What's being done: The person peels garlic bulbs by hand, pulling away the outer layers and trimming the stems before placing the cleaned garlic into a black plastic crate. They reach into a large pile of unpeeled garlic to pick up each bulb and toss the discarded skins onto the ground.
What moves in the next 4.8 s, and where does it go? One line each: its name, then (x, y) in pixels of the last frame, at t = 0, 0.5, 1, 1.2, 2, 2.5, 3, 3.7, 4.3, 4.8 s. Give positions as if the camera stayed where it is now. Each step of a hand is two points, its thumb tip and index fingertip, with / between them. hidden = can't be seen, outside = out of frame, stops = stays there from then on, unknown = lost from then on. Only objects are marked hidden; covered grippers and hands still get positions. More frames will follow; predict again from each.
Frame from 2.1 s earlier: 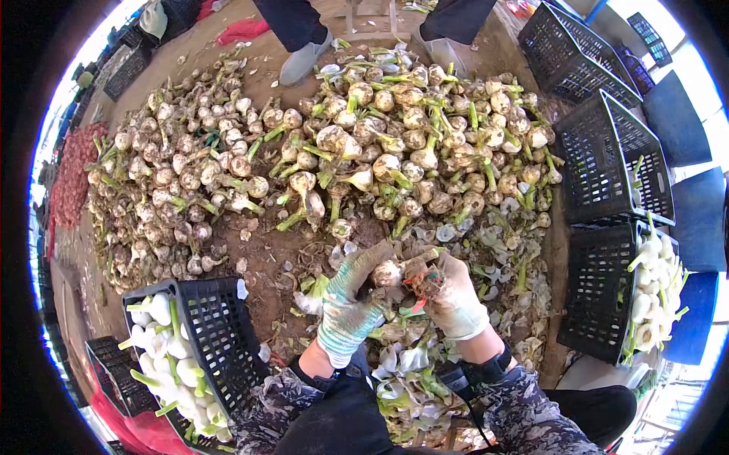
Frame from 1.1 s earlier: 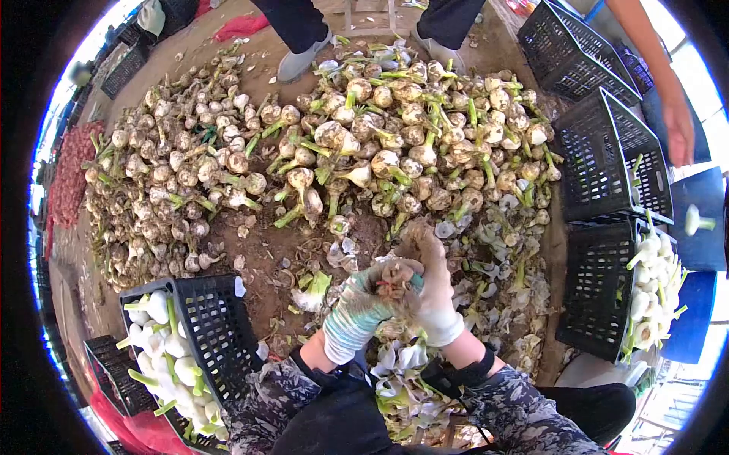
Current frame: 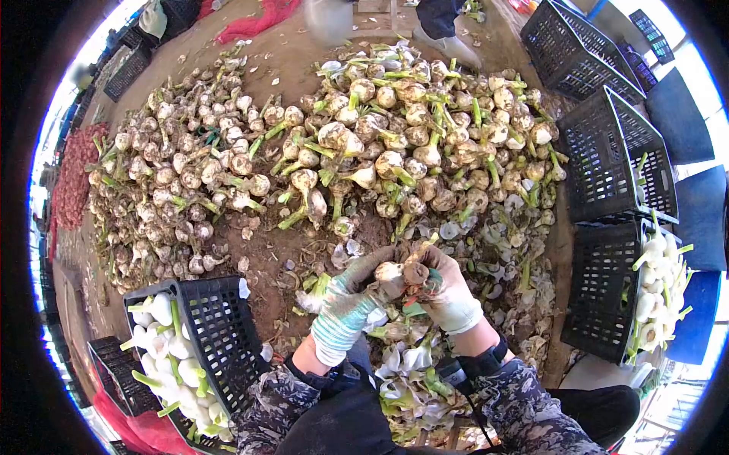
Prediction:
small garlic bulb with thin stem: (390, 274) (389, 282) (389, 278) (386, 280) (387, 280) (392, 279) (401, 285) (392, 291) (396, 299) (389, 275)
small red-handled knife: (412, 299) (418, 308) (412, 307) (409, 309) (428, 312) (441, 313) (472, 310) (421, 315) hidden hidden
left hand: (398, 288)/(391, 255) (394, 293)/(394, 262) (387, 287)/(396, 262) (385, 288)/(393, 264) (395, 293)/(388, 257) (394, 291)/(394, 268) (396, 311)/(407, 272) (405, 317)/(396, 258) (396, 322)/(396, 260) (391, 290)/(378, 245)
right hand: (409, 265)/(408, 262) (412, 278)/(407, 277) (406, 281)/(404, 271) (405, 284)/(404, 274) (402, 304)/(404, 266) (417, 284)/(412, 266) (461, 277)/(452, 286) (408, 288)/(406, 278) (417, 296)/(417, 282) (410, 297)/(409, 276)

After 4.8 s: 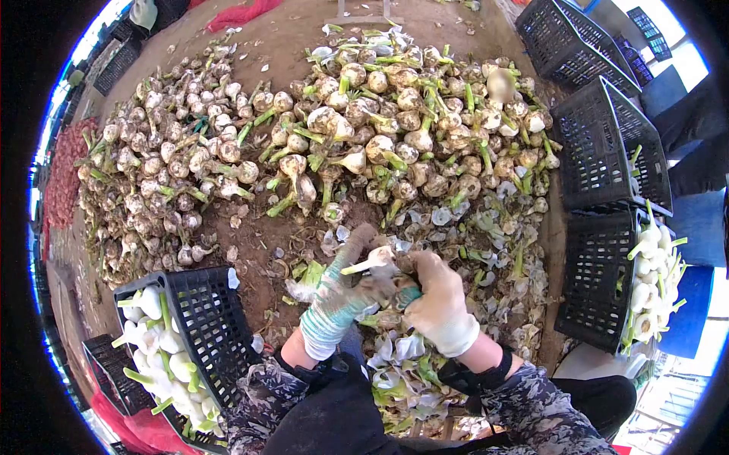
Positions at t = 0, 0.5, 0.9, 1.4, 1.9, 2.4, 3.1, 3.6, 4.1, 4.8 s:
small garlic bulb with thin stem: (380, 260) (363, 274) (368, 274) (368, 273) (372, 274) (344, 277) (397, 282) (522, 246) (592, 235) hidden
left hand: (382, 276)/(369, 230) (351, 265)/(367, 231) (351, 242)/(373, 229) (358, 252)/(367, 230) (351, 242)/(364, 225) (339, 258)/(354, 222) (390, 260)/(403, 224) (416, 283)/(416, 233) (301, 314)/(312, 290) (340, 286)/(348, 268)
right hand: (402, 283)/(401, 262) (415, 267)/(413, 254) (379, 274)/(382, 259) (384, 284)/(391, 275) (386, 284)/(390, 263) (408, 294)/(406, 279) (421, 305)/(413, 261) (532, 246)/(519, 240) (590, 213)/(586, 214) (476, 196)/(468, 183)

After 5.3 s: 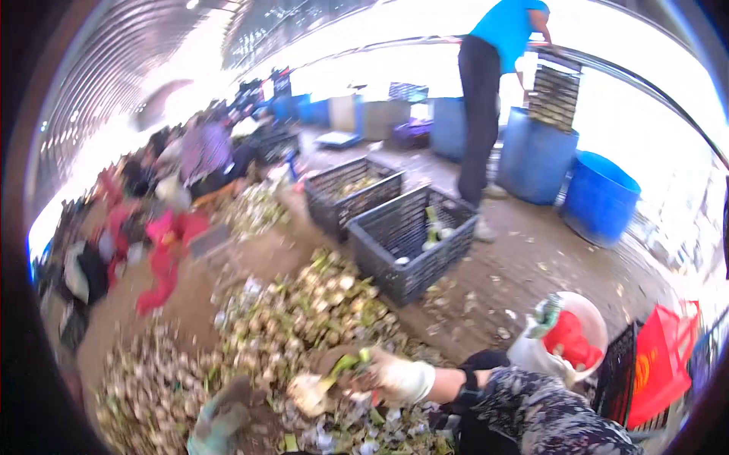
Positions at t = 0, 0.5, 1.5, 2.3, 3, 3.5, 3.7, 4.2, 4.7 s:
small garlic bulb with thin stem: hidden hidden hidden hidden hidden (541, 233) (529, 235) (506, 238) hidden
garlic bulb with thick green stem: (309, 392) (376, 422) (343, 366) (339, 377) (327, 379) (335, 386) (348, 377) (363, 373) (342, 367)
small red-handled knife: hidden hidden (363, 375) (369, 384) (374, 393) hidden hidden hidden hidden
left hand: (241, 407)/(248, 388) (349, 423)/(390, 411) (356, 380)/(329, 351) (359, 391)/(328, 357) (324, 384)/(321, 366) (328, 388)/(331, 375) (344, 381)/(350, 382) (359, 377)/(365, 373) (340, 369)/(336, 356)
right hand: (350, 378)/(325, 358) (410, 396)/(376, 378) (353, 354)/(351, 356) (353, 366)/(349, 365) (365, 378)/(358, 371) (548, 214)/(544, 211) (578, 183)/(587, 173) (504, 230)/(499, 227) (439, 322)/(441, 302)

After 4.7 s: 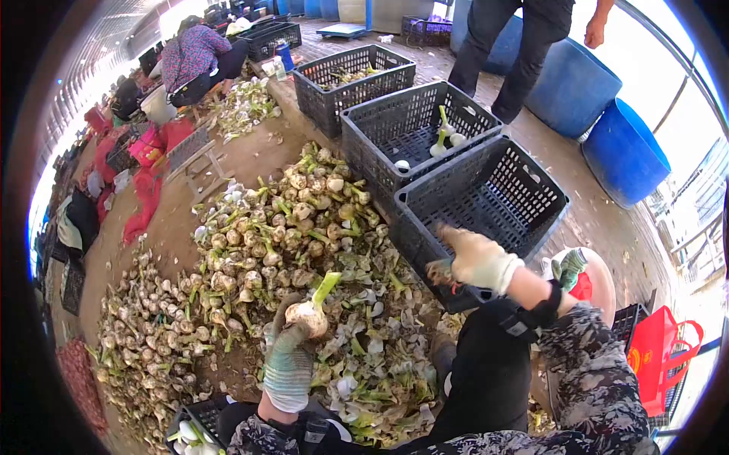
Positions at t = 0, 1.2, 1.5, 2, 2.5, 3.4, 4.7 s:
garlic bulb with thick green stem: (306, 318) (274, 334) (271, 340) (276, 347) (279, 356) (293, 361) (300, 357)
small red-handled knife: hidden (324, 365) (326, 366) (344, 363) (363, 359) (340, 368) hidden
left hand: (302, 327)/(302, 299) (299, 353)/(249, 315) (292, 355)/(252, 316) (250, 343)/(273, 322) (267, 369)/(280, 328) (310, 379)/(285, 333) (275, 334)/(283, 315)
right hand: (441, 260)/(447, 231) (296, 334)/(305, 324) (292, 352)/(300, 325) (312, 354)/(297, 340) (322, 340)/(309, 331) (303, 353)/(306, 338) (308, 367)/(303, 334)

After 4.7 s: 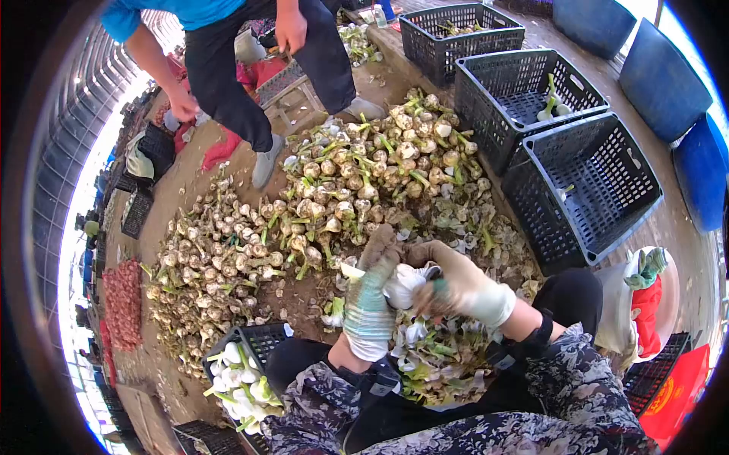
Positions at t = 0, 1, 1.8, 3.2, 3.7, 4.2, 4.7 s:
garlic bulb with thick green stem: (402, 286) (412, 266) (403, 282) (211, 398) hidden hidden hidden
small red-handled knife: hidden (472, 285) (446, 320) hidden hidden hidden hidden
left hand: (383, 256)/(390, 240) (380, 246)/(403, 226) (392, 257)/(406, 221) (214, 390)/(212, 384) (279, 361)/(259, 337) (356, 278)/(365, 274) (379, 264)/(385, 264)
right hand: (411, 297)/(412, 262) (461, 239)/(444, 244) (417, 286)/(421, 231) (477, 284)/(455, 270) (457, 240)/(452, 222) (402, 219)/(391, 202) (420, 232)/(423, 226)

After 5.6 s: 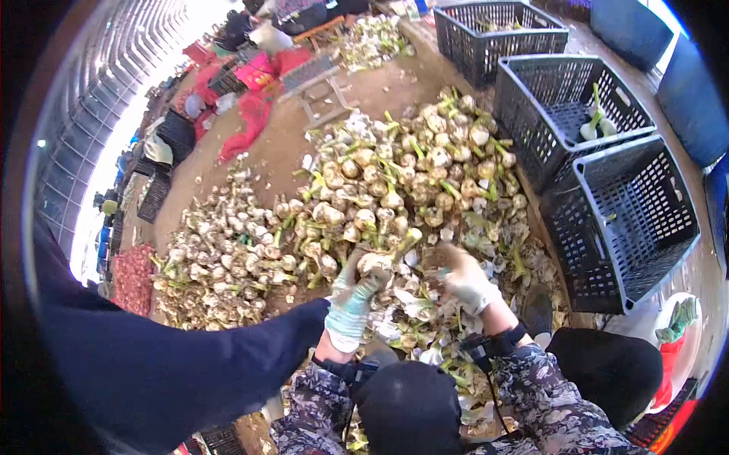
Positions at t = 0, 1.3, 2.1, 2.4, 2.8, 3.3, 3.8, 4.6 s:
large garlic bulb with green stem: (376, 266) (430, 357) (351, 315) (330, 322) (366, 326) (370, 328) (338, 339) (347, 335)
small red-handled knife: hidden (494, 400) (447, 347) (415, 346) (418, 347) hidden hidden hidden
left hand: (380, 279)/(378, 255) (455, 365)/(395, 310) (302, 312)/(350, 268) (329, 381)/(331, 283) (375, 367)/(363, 286) (374, 365)/(369, 285) (311, 308)/(342, 299) (328, 305)/(330, 296)
right hand: (424, 279)/(428, 251) (540, 352)/(478, 301) (428, 300)/(417, 276) (399, 308)/(401, 280) (397, 302)/(386, 288) (427, 330)/(407, 302) (434, 304)/(425, 281) (378, 347)/(399, 310)

